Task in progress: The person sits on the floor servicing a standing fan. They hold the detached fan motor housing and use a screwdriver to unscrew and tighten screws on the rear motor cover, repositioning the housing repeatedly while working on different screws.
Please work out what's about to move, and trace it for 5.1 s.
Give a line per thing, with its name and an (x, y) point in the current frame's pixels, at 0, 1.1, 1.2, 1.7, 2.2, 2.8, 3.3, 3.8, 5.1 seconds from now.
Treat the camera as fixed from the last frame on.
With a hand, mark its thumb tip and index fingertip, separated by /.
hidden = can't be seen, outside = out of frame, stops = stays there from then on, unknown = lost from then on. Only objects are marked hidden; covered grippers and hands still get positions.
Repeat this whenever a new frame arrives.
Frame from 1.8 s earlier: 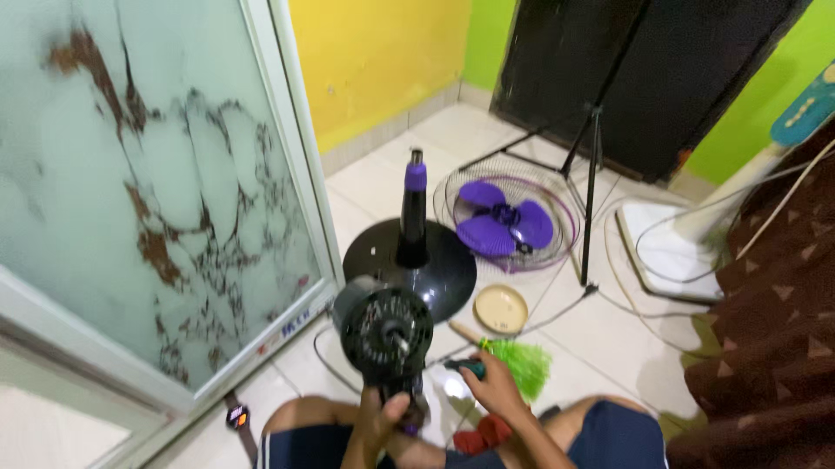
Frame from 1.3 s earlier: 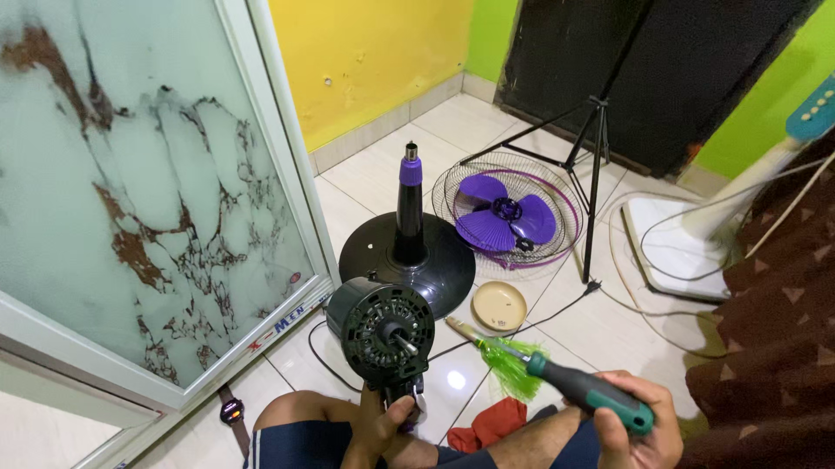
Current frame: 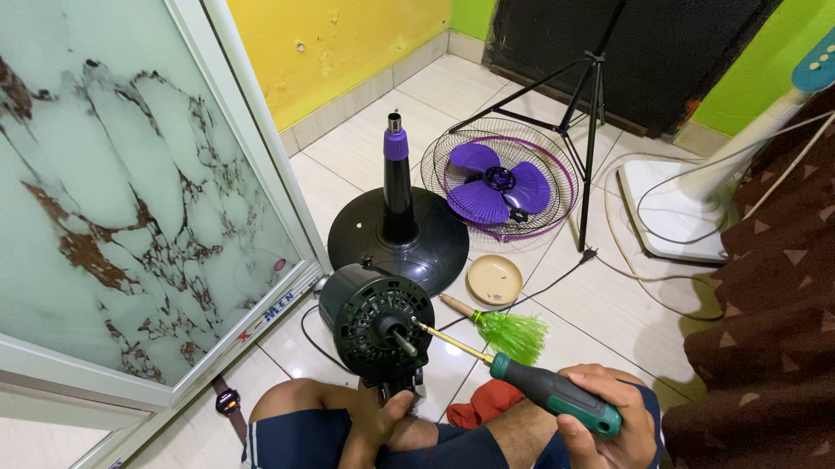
black fan motor housing: (377, 323) (383, 315) (381, 317) (372, 320) (365, 331) (360, 338) (365, 340) (355, 354) (386, 360)
green and black screwdriver: (538, 384) (524, 357) (520, 363) (518, 365) (531, 371) (537, 369) (545, 359) (534, 370) (590, 385)
left hand: (417, 395)/(406, 355) (435, 380)/(426, 344) (434, 381)/(423, 343) (430, 378)/(418, 343) (425, 389)/(414, 354) (422, 397)/(412, 374) (428, 400)/(416, 374) (422, 408)/(415, 388) (462, 423)/(453, 407)
right hand: (561, 406)/(582, 376) (561, 390)/(576, 346) (558, 388)/(572, 356) (543, 398)/(571, 359) (542, 404)/(578, 360) (553, 402)/(587, 356) (572, 392)/(596, 351) (568, 389)/(582, 357) (605, 404)/(649, 364)

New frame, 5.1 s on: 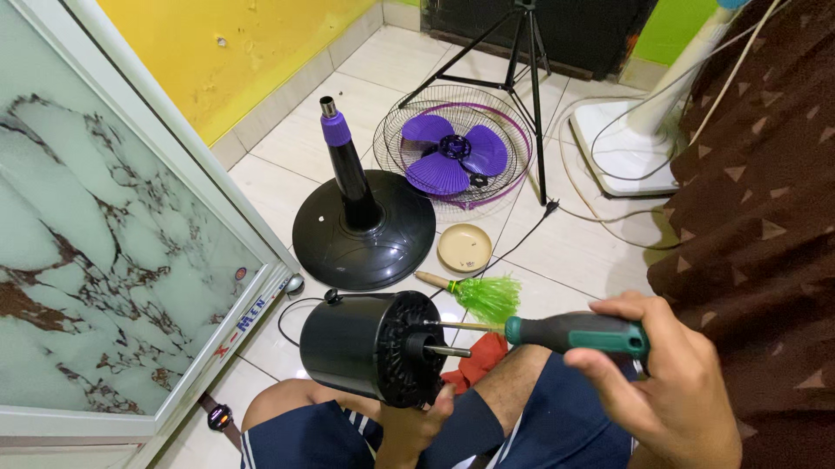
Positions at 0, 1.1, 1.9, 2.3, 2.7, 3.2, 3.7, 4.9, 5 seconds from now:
black fan motor housing: (369, 347) (369, 330) (356, 328) (374, 332) (363, 326) (362, 331) (358, 325) (344, 297) (333, 295)
green and black screwdriver: (551, 334) (539, 320) (522, 314) (549, 326) (536, 317) (533, 317) (525, 312) (498, 296) (481, 299)
left hand: (452, 391)/(442, 377) (448, 375)/(431, 357) (437, 370)/(425, 359) (450, 377)/(436, 361) (440, 371)/(429, 353) (441, 376)/(429, 357) (436, 368)/(421, 343) (418, 340)/(403, 320) (405, 333)/(390, 313)
right hand: (566, 348)/(601, 302) (577, 334)/(583, 296) (537, 329)/(563, 288) (564, 337)/(584, 300) (562, 342)/(581, 296) (561, 337)/(576, 284) (556, 336)/(569, 290) (501, 319)/(509, 284) (489, 333)/(494, 292)

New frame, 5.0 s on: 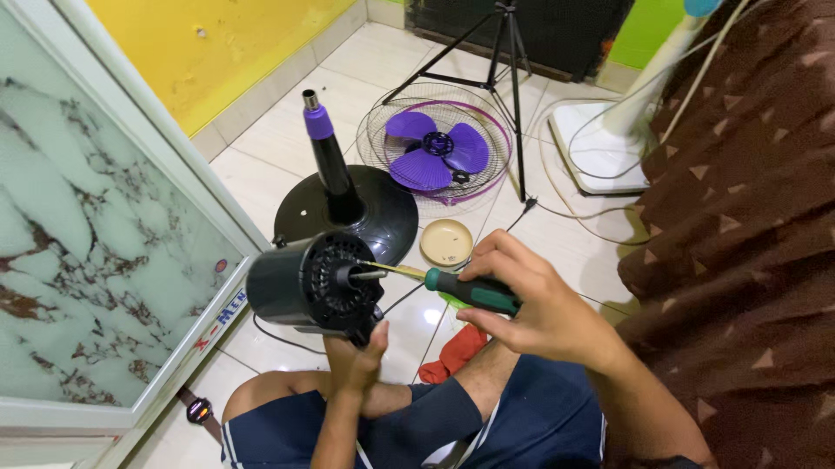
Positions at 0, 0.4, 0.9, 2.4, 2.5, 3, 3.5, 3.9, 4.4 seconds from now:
black fan motor housing: (314, 287) (270, 285) (276, 277) (302, 265) (302, 266) (298, 269) (274, 276) (284, 279) (281, 259)
green and black screwdriver: (457, 287) (405, 291) (386, 288) (393, 272) (391, 269) (400, 287) (392, 274) (391, 279) (389, 259)
left hand: (387, 324)/(372, 305) (343, 326)/(325, 297) (342, 320)/(327, 290) (345, 317)/(349, 311) (347, 316)/(355, 317) (343, 318)/(347, 312) (336, 319)/(334, 319) (341, 326)/(343, 321) (342, 299)/(321, 289)
right hand: (465, 318)/(469, 279) (413, 313)/(415, 278) (402, 311)/(398, 284) (408, 302)/(403, 264) (403, 302)/(407, 265) (406, 318)/(420, 275) (392, 290)/(413, 250) (399, 305)/(412, 260) (400, 286)/(415, 246)

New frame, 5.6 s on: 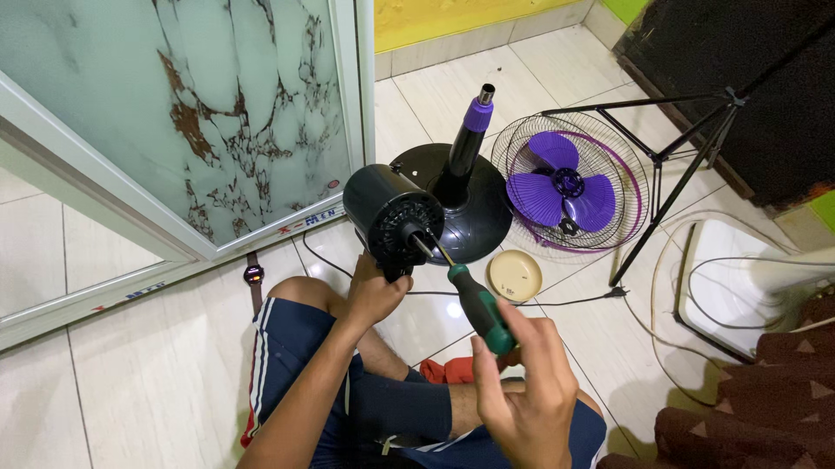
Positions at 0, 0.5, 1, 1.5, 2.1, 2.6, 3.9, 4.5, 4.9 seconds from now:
black fan motor housing: (393, 216) (386, 225) (386, 228) (390, 231) (377, 240) (358, 240) (362, 236) (366, 240) (372, 243)
green and black screwdriver: (474, 297) (491, 300) (487, 309) (499, 305) (505, 299) (484, 302) (496, 296) (491, 293) (493, 303)
left hand: (406, 276)/(402, 267) (406, 285)/(404, 279) (407, 291)/(404, 285) (414, 294)/(410, 275) (408, 301)/(400, 292) (392, 299)/(390, 292) (396, 294)/(391, 293) (400, 298)/(397, 294) (401, 302)/(395, 306)
right hand: (480, 341)/(506, 300) (493, 326)/(527, 309) (484, 336)/(531, 312) (506, 323)/(543, 303) (531, 307)/(539, 290) (493, 323)/(516, 293) (491, 309)/(518, 294) (494, 299)/(518, 297) (488, 314)/(513, 298)

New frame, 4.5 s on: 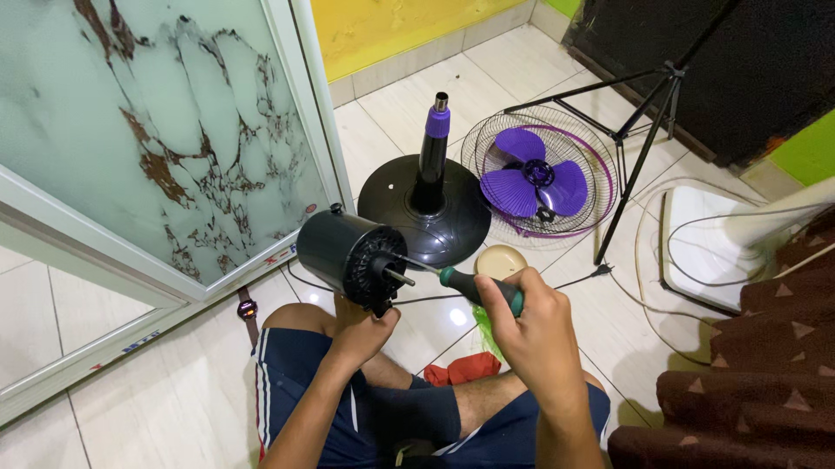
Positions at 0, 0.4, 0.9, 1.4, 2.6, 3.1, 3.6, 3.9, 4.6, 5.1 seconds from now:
black fan motor housing: (351, 258) (357, 260) (375, 255) (410, 276) (328, 265) (349, 265) (339, 280) (339, 288) (361, 295) (390, 268)
green and black screwdriver: (467, 285) (466, 292) (481, 292) (491, 312) (428, 339) (447, 323) (437, 318) (426, 341) stops
left hand: (392, 309)/(389, 306) (395, 313)/(389, 318) (408, 308)/(400, 316) (403, 319)/(385, 279) (359, 302)/(355, 288) (374, 314)/(370, 297) (357, 336)/(359, 306) (369, 348)/(369, 331) (386, 352)/(377, 321) (417, 327)/(393, 283)
right hand: (477, 293)/(500, 287) (470, 307)/(491, 288) (481, 322)/(504, 286) (482, 323)/(508, 303) (435, 355)/(443, 331) (460, 331)/(455, 315) (436, 319)/(445, 310) (502, 273)/(505, 269) (510, 276)/(514, 268) (511, 255)/(513, 255)

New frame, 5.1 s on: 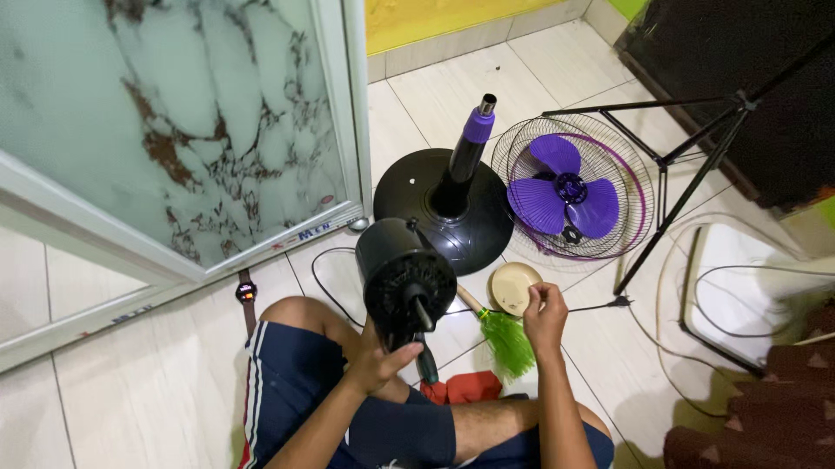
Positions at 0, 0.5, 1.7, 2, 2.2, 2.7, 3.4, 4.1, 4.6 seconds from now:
black fan motor housing: (403, 276) (411, 270) (386, 285) (384, 289) (385, 289) (386, 293) (386, 291) (384, 291) (389, 285)
small metal screw: hidden (414, 340) (401, 315) (401, 316) (401, 318) (401, 325) (400, 322) (394, 321) hidden
left hand: (423, 345)/(404, 291) (439, 332)/(409, 280) (413, 316)/(426, 310) (403, 316)/(422, 308) (403, 319)/(426, 308) (414, 324)/(427, 312) (415, 328)/(431, 304) (406, 331)/(423, 311) (432, 334)/(431, 313)
right hand: (530, 275)/(533, 276) (421, 346)/(425, 338) (405, 328)/(407, 318) (402, 327)/(406, 316) (403, 331)/(406, 321) (402, 344)/(402, 331) (400, 350)/(402, 328) (388, 352)/(395, 326) (418, 353)/(426, 331)

